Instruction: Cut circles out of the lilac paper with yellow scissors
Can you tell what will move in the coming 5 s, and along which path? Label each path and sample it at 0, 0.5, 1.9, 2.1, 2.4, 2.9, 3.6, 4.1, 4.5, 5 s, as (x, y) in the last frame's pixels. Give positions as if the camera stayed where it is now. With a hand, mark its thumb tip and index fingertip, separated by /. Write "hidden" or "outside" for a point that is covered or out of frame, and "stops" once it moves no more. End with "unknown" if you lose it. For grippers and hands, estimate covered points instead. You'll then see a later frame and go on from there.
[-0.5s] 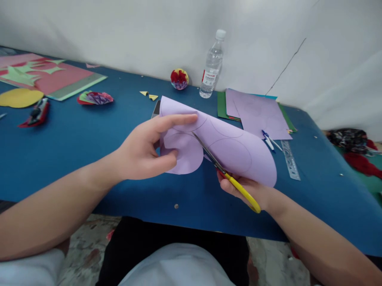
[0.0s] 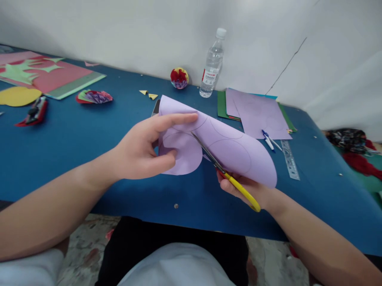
lilac paper with drawn circles: (214, 140) (212, 133) (209, 134) (208, 136) (208, 139) (206, 142) (206, 142) stops
left hand: (173, 152)/(198, 120) (178, 151)/(198, 115) (180, 147)/(198, 124) (181, 153)/(202, 125) (181, 154)/(204, 129) (181, 157)/(206, 132) (181, 159)/(205, 132) (181, 158)/(204, 132) (179, 159)/(203, 132) (178, 160)/(202, 133)

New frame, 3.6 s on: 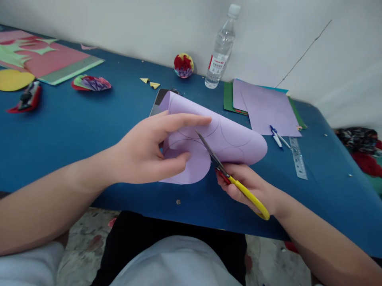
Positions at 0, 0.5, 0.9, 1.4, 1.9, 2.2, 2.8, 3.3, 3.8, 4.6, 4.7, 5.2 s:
lilac paper with drawn circles: (214, 137) (214, 137) (213, 137) (211, 138) (208, 141) (207, 141) (208, 141) (207, 142) (208, 144) (207, 147) (206, 147) (207, 137)
yellow-handled scissors: (231, 179) (231, 178) (231, 178) (231, 178) (231, 179) (231, 179) (231, 178) (231, 179) (232, 179) (235, 179) (235, 179) (240, 167)
left hand: (186, 155)/(214, 126) (186, 154)/(212, 125) (184, 155)/(212, 126) (182, 156)/(210, 127) (179, 156)/(212, 133) (180, 158)/(213, 133) (177, 157)/(211, 133) (178, 159)/(210, 133) (178, 160)/(212, 138) (175, 159)/(210, 140) (174, 160)/(211, 141) (187, 130)/(196, 120)
right hand: (225, 187)/(225, 190) (226, 187)/(227, 190) (228, 187)/(228, 191) (225, 187)/(230, 191) (223, 193)/(234, 192) (223, 193)/(234, 191) (224, 192)/(234, 191) (223, 193)/(236, 190) (225, 194)/(238, 191) (228, 195)/(243, 191) (228, 196)/(243, 190) (233, 177)/(238, 179)

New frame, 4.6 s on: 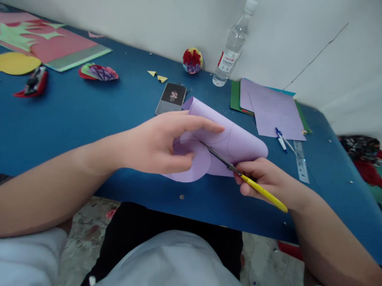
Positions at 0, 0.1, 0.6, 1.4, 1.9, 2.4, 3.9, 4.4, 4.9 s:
lilac paper with drawn circles: (217, 141) (216, 141) (220, 131) (309, 87) (340, 75) (349, 76) (372, 90) (366, 94) (329, 96)
yellow-handled scissors: (242, 176) (242, 175) (247, 164) (278, 157) (277, 151) (278, 155) (281, 156) stops
left hand: (184, 151)/(220, 134) (183, 153)/(221, 136) (200, 122)/(211, 112) unknown
right hand: (236, 191)/(247, 188) (236, 191)/(247, 188) (241, 173)/(243, 177) (291, 167)/(247, 163) (286, 162)/(247, 155) (284, 165)/(248, 158) (295, 166)/(252, 164) (299, 166)/(254, 167) (297, 168)/(256, 171)

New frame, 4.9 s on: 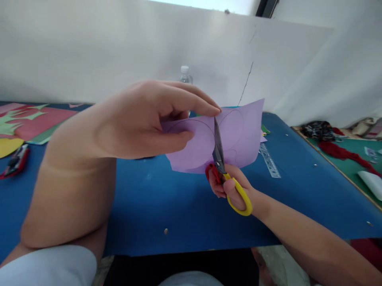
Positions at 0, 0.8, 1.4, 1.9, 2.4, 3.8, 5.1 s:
lilac paper with drawn circles: (210, 141) (208, 144) (203, 146) (216, 144) (215, 146) (214, 146) (217, 148)
left hand: (191, 128)/(222, 120) (186, 132)/(220, 115) (181, 133)/(217, 117) (184, 133)/(213, 118) (183, 135)/(211, 118) (183, 129)/(212, 112) (185, 128)/(211, 109)
right hand: (227, 183)/(218, 188) (225, 187)/(220, 191) (220, 187)/(218, 191) (216, 188)/(215, 189) (216, 187)/(218, 190) stops

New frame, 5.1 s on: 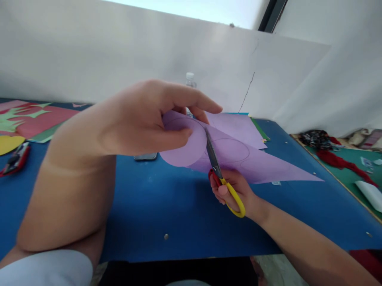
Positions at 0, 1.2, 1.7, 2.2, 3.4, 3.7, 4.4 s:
lilac paper with drawn circles: (222, 153) (222, 152) hidden hidden (242, 160) stops
yellow-handled scissors: (221, 179) (221, 178) (226, 174) (230, 172) stops
right hand: (217, 189)/(217, 193) (215, 189)/(214, 191) (218, 184)/(217, 187) (230, 179)/(217, 181) (222, 177)/(211, 176) (222, 177)/(211, 173) (225, 179)/(213, 178)

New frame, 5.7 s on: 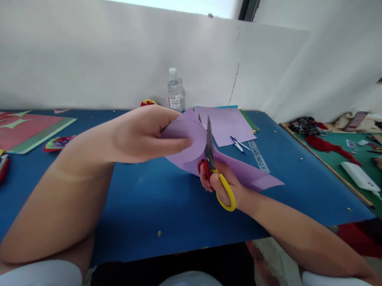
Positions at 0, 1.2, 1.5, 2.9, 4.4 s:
left hand: (191, 145)/(169, 148) (188, 139)/(164, 141) (187, 138)/(161, 140) (187, 134)/(176, 142) (186, 152)/(168, 155)

